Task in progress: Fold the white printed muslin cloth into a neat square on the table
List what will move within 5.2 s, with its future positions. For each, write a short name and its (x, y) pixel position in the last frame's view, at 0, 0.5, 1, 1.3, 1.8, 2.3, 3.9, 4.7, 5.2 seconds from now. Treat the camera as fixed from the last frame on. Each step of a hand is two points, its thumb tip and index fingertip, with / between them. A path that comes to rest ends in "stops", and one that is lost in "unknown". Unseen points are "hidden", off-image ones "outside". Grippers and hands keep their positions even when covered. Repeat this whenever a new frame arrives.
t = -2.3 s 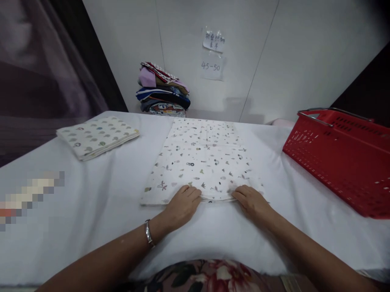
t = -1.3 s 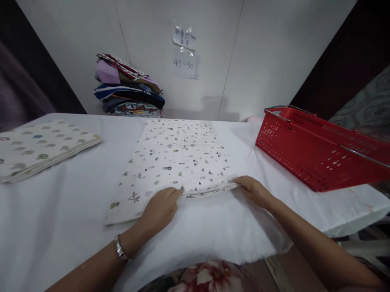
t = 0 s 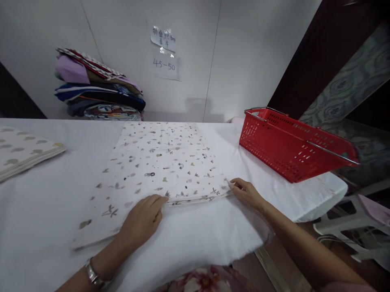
white printed muslin cloth: (159, 164) (158, 165) (157, 165) (161, 165) (162, 165) (163, 160) (166, 165) (167, 173) (167, 173)
left hand: (157, 209)/(168, 200) (157, 210)/(169, 202) (153, 215)/(168, 206) (148, 219)/(167, 204) (132, 224)/(153, 209) (121, 201)/(140, 190) (105, 222)/(119, 218) (88, 241)/(106, 234) (70, 253)/(90, 228)
right hand: (231, 186)/(229, 185) (231, 190)/(230, 187) (231, 193)/(234, 194) (231, 183)/(230, 178) (231, 187)/(226, 189) (222, 170)/(220, 175) (229, 187)/(225, 191) (232, 199)/(229, 199) (221, 204)/(217, 198)

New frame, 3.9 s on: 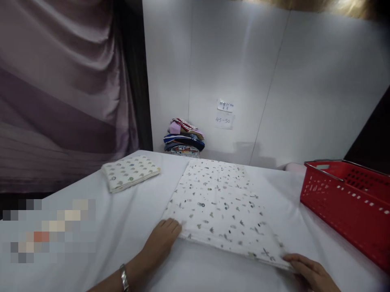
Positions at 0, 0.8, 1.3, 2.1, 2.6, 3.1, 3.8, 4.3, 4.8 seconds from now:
white printed muslin cloth: (218, 200) (218, 209) (219, 209) (217, 211) (216, 209) (215, 209) stops
left hand: (171, 234)/(179, 236) (161, 244)/(169, 246) (151, 247)/(164, 234) (161, 237)/(161, 238) (161, 232)/(161, 239) (153, 246)/(153, 255) (158, 247)/(157, 253) (158, 246)/(160, 245) (157, 247)/(159, 248)
right hand: (289, 258)/(283, 262) (294, 281)/(290, 280) (276, 280)/(269, 267) (166, 240)/(164, 240) (168, 239)/(165, 243) (169, 239)/(166, 241) (165, 245)/(161, 246) (162, 247)/(159, 247) (163, 244)/(160, 248)

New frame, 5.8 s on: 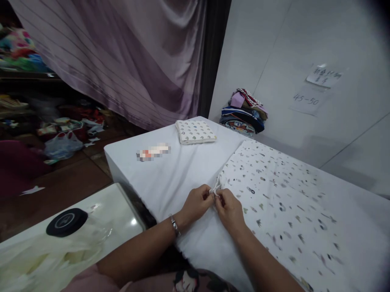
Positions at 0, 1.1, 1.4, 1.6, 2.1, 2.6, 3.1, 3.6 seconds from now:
left hand: (212, 195)/(211, 199) (212, 195)/(213, 199) (210, 191)/(211, 198) (211, 194)/(212, 199) (211, 192)/(210, 196) (203, 194)/(203, 199) stops
right hand: (218, 197)/(216, 197) (217, 197)/(213, 195) (219, 196)/(215, 193) (217, 197)/(213, 196) (214, 203)/(209, 194) (221, 189)/(213, 187) (211, 184)/(208, 186) (213, 189)/(209, 186)

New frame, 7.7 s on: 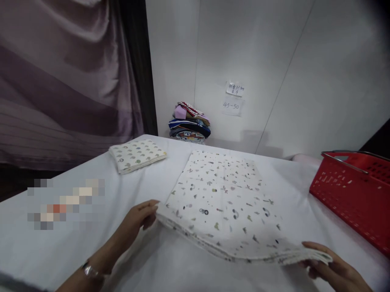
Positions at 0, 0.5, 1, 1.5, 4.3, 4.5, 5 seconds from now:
white printed muslin cloth: (223, 204) (225, 189) (224, 190) (224, 191) (230, 217) (225, 205) (221, 197)
left hand: (159, 206)/(158, 216) (183, 176)/(180, 181) (185, 181)/(181, 179) (188, 178)/(184, 179) (167, 173)/(165, 173) (183, 163)/(179, 165) (187, 160)/(185, 162)
right hand: (309, 252)/(299, 245) (271, 201)/(274, 206) (269, 203)/(276, 210) (269, 202)/(276, 210) (305, 203)/(309, 219) (276, 184)/(277, 188) (254, 172)/(257, 173)

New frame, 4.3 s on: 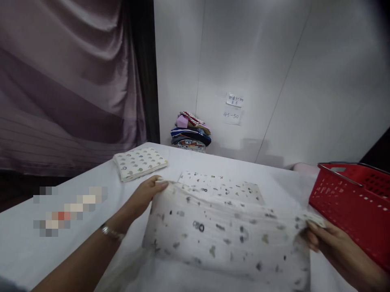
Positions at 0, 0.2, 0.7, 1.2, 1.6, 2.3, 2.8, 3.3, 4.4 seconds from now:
white printed muslin cloth: (227, 227) (222, 214) (219, 203) stops
left hand: (168, 183)/(166, 182) (183, 172)/(180, 174) (187, 168)/(185, 170) (189, 167)/(187, 169) (189, 169)/(187, 170) (187, 169)/(185, 168) stops
right hand: (300, 215)/(304, 232) (273, 194)/(275, 199) (253, 181)/(256, 183) (252, 180)/(254, 182) (250, 181)/(253, 183) (250, 182)/(253, 184) (250, 180)/(251, 181) (225, 180)/(224, 179) (221, 176)/(222, 178)

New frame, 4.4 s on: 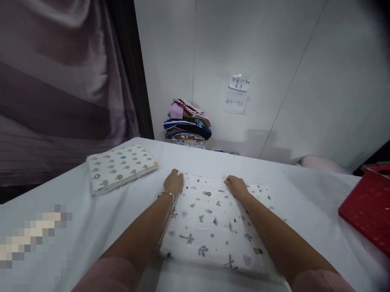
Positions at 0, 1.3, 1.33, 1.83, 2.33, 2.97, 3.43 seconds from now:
left hand: (181, 174)/(179, 174) (207, 185)/(206, 176) (207, 185)/(206, 176) (207, 185)/(207, 177) (198, 189)/(196, 178) (200, 188)/(196, 178) (188, 230)/(189, 208)
right hand: (226, 181)/(226, 183) (256, 183)/(260, 185) (256, 183)/(261, 185) (223, 197)/(222, 183) (223, 195)/(222, 183) (252, 205)/(251, 193) (277, 252)/(270, 230)

